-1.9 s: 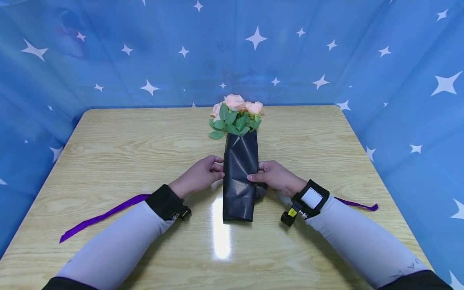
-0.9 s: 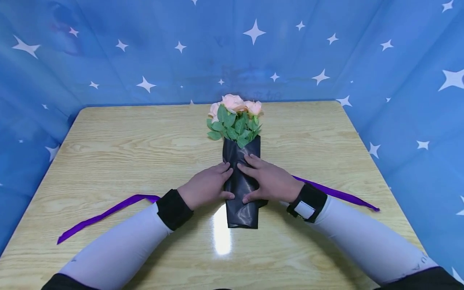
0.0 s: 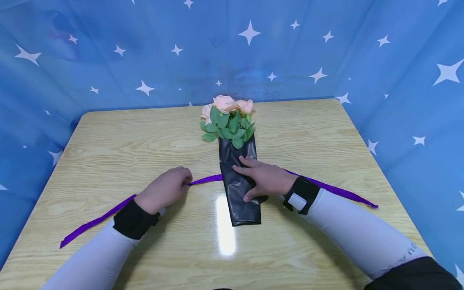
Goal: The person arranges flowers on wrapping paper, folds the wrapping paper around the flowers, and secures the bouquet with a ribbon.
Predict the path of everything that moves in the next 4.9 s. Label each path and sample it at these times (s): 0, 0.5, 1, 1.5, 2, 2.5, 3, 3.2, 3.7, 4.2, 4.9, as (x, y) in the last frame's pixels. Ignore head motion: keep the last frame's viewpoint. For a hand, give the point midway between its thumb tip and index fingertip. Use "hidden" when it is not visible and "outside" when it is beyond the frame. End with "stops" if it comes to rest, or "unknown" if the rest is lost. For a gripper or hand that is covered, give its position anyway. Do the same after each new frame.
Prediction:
purple ribbon: (215, 178) (212, 179) (212, 176) (236, 151) (242, 157) (249, 171) (244, 173) (241, 166) (231, 159) (233, 155) (234, 154)
left hand: (190, 185) (167, 188) (203, 155) (241, 151) (248, 159) (246, 159) (248, 154) (249, 157) (246, 161) (247, 162) (244, 153)
right hand: (237, 183) (237, 182) (237, 183) (237, 183) (237, 183) (273, 173) (260, 172) (250, 170) (239, 146) (239, 143) (248, 155)

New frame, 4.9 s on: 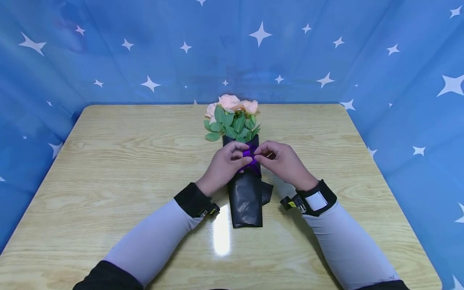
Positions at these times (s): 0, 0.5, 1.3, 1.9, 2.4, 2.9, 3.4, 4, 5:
purple ribbon: (251, 160) (252, 161) (250, 160) (254, 165) (253, 163) (255, 164) (256, 165) (250, 163) (246, 171)
left hand: (249, 155) (250, 157) (250, 154) (252, 157) (253, 156) (254, 157) (252, 161) (235, 166) (199, 174)
right hand: (253, 157) (256, 158) (250, 162) (257, 165) (255, 161) (261, 165) (273, 171) (279, 160) (300, 166)

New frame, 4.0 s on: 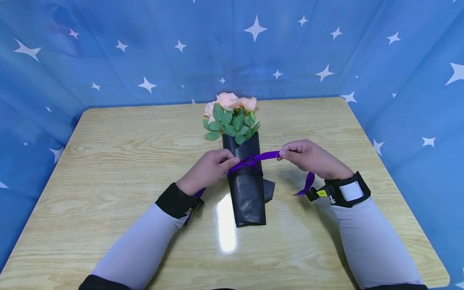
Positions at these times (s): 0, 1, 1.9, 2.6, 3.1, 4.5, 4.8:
purple ribbon: (249, 161) (246, 170) (243, 172) (236, 171) (237, 170) (241, 170) (241, 170)
left hand: (234, 165) (198, 174) (178, 176) (158, 174) (161, 174) (210, 180) (212, 181)
right hand: (279, 157) (301, 163) (307, 172) (315, 170) (317, 169) stops

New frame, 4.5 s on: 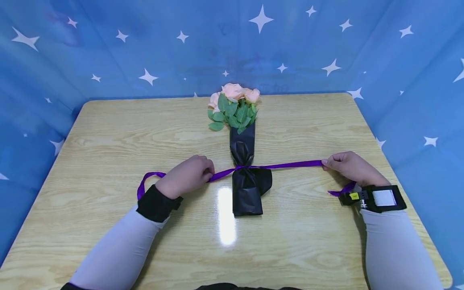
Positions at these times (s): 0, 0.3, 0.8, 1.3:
left hand: (212, 177) (214, 177) (227, 158) (239, 154)

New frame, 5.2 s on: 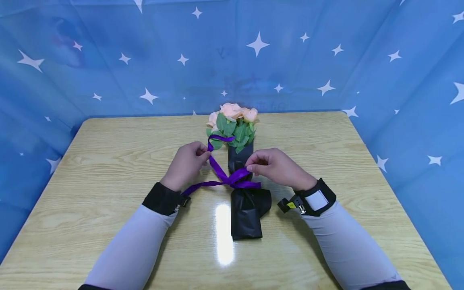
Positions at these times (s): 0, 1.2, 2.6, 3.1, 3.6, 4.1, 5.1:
purple ribbon: (234, 180) (243, 178) (242, 180) (241, 181) (242, 180) (246, 180) (249, 177)
left hand: (210, 156) (262, 239) (241, 168) (241, 169) (243, 173) (245, 176) (244, 178)
right hand: (247, 168) (249, 165) (248, 169) (242, 185) (243, 182) (243, 176) (245, 174)

